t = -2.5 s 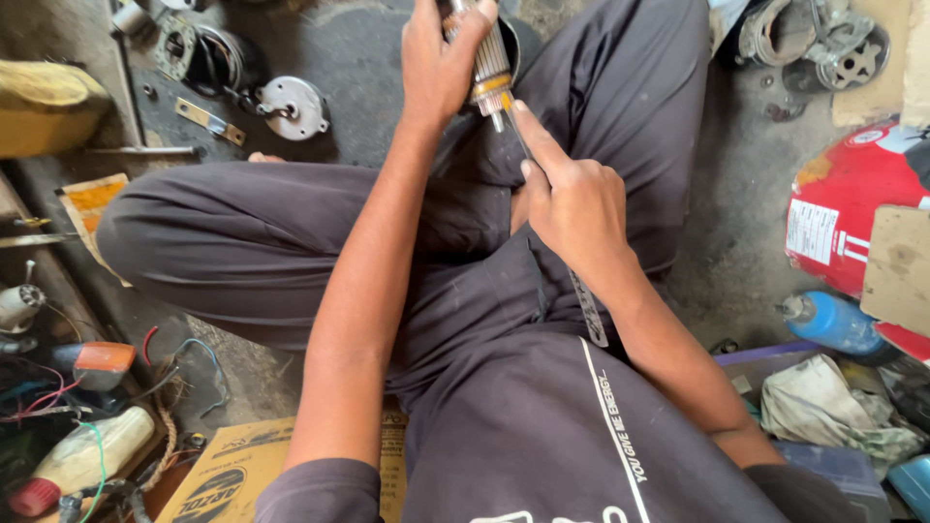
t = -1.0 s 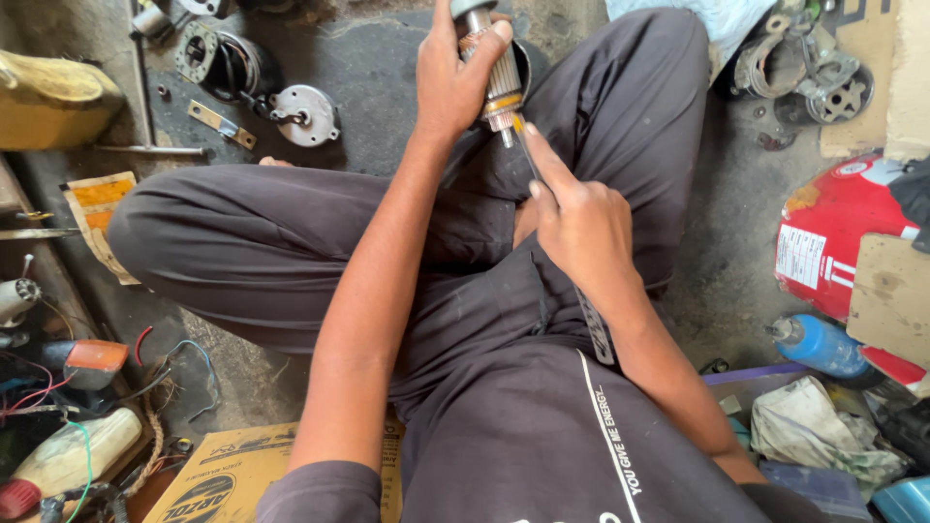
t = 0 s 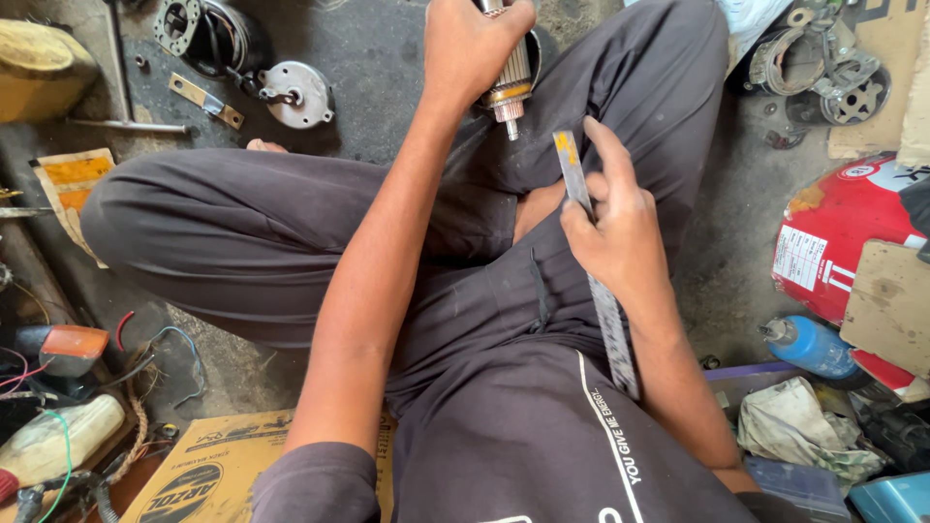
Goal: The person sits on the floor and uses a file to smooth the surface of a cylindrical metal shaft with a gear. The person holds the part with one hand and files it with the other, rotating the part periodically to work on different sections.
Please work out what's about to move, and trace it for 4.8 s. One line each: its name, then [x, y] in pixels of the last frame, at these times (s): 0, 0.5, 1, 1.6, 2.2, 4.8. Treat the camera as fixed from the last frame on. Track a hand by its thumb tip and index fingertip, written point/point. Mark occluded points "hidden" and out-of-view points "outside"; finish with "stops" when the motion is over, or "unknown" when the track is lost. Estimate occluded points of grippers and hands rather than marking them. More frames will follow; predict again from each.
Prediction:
flat metal file blade with yellow tip: [597, 266] [558, 240] [544, 241] stops
right hand: [573, 199]/[588, 127] [534, 166]/[534, 105] [524, 161]/[518, 108] stops

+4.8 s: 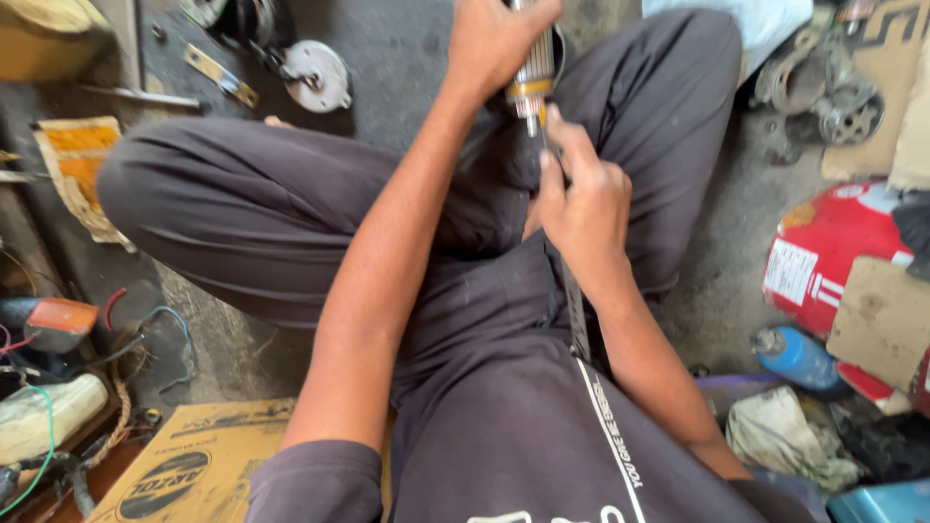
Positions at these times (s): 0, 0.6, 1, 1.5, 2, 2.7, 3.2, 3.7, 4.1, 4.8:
flat metal file blade with yellow tip: [562, 234] [563, 235] [567, 238] [582, 251] [576, 238] [569, 242] [563, 228] [571, 231] [563, 228] [574, 230]
left hand: outside [546, 2]/outside outside [544, 2]/outside [551, 2]/outside [549, 3]/outside [548, 4]/[526, 6] [547, 2]/[522, 4] [547, 2]/[525, 7] [548, 6]/[535, 11]
right hand: [546, 144]/[549, 102] [547, 149]/[551, 110] [545, 145]/[550, 103] [552, 162]/[564, 122] [553, 154]/[565, 108] [551, 147]/[554, 104] [549, 145]/[555, 101] [551, 149]/[556, 106] [552, 149]/[558, 107] [556, 149]/[569, 104]

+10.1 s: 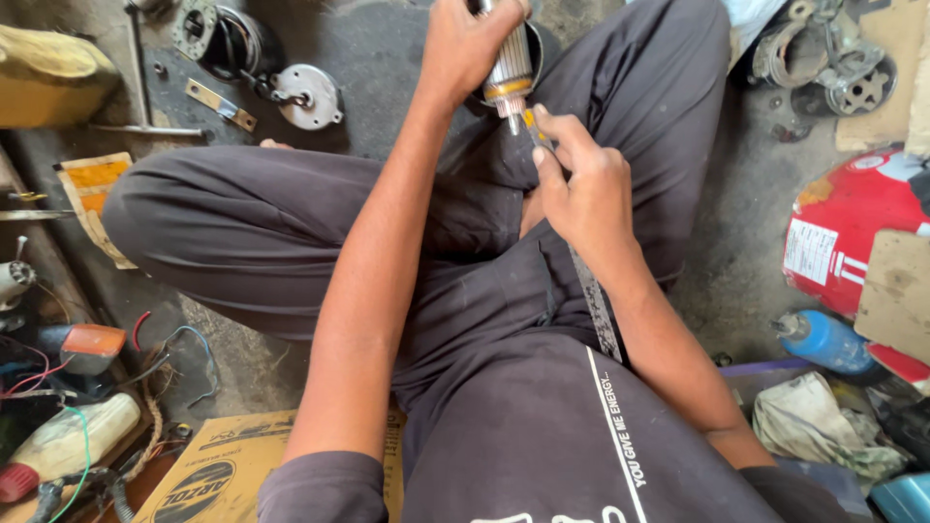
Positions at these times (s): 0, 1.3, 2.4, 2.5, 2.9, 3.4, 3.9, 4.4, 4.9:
left hand: [513, 2]/[498, 8] outside/[508, 1] outside/[501, 2] outside outside outside [513, 3]/[495, 2] outside [517, 1]/outside

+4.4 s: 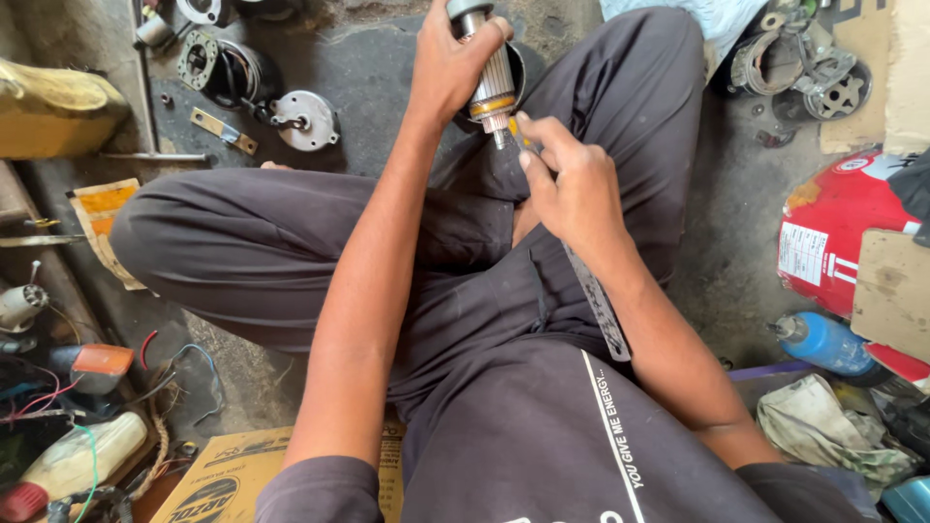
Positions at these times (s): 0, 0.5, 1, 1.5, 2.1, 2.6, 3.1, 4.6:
flat metal file blade with yellow tip: [568, 240] [563, 238] [577, 248] [568, 244] [547, 241] [546, 243] [535, 243] [533, 241]
left hand: [498, 26]/[477, 9] [498, 28]/[476, 16] [504, 10]/outside [499, 23]/[480, 26] stops
right hand: [523, 154]/[519, 115] [526, 159]/[524, 123] [546, 171]/[553, 135] [536, 168]/[545, 128] [514, 165]/[514, 120] [511, 163]/[504, 123] stops

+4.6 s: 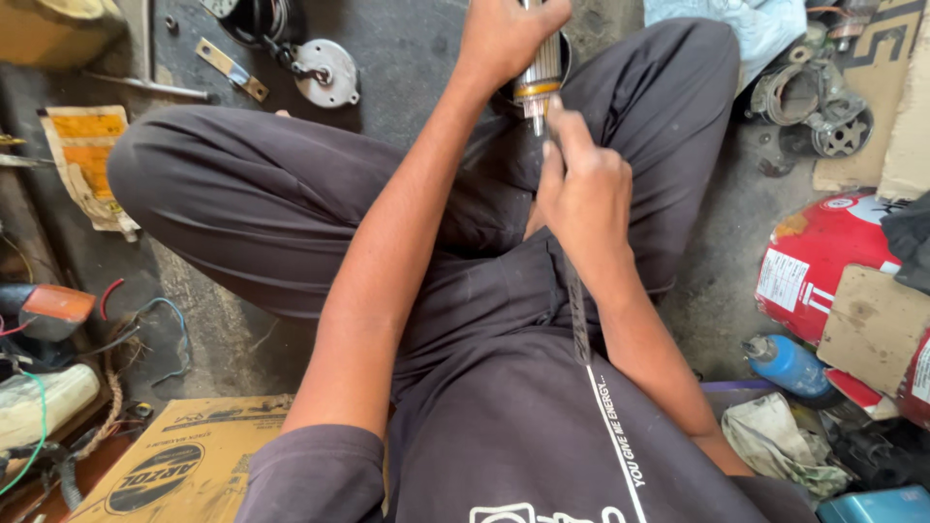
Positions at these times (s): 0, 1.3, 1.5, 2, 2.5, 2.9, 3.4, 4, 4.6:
flat metal file blade with yellow tip: [567, 235] [581, 243] [579, 237] [583, 256] [580, 239] stops

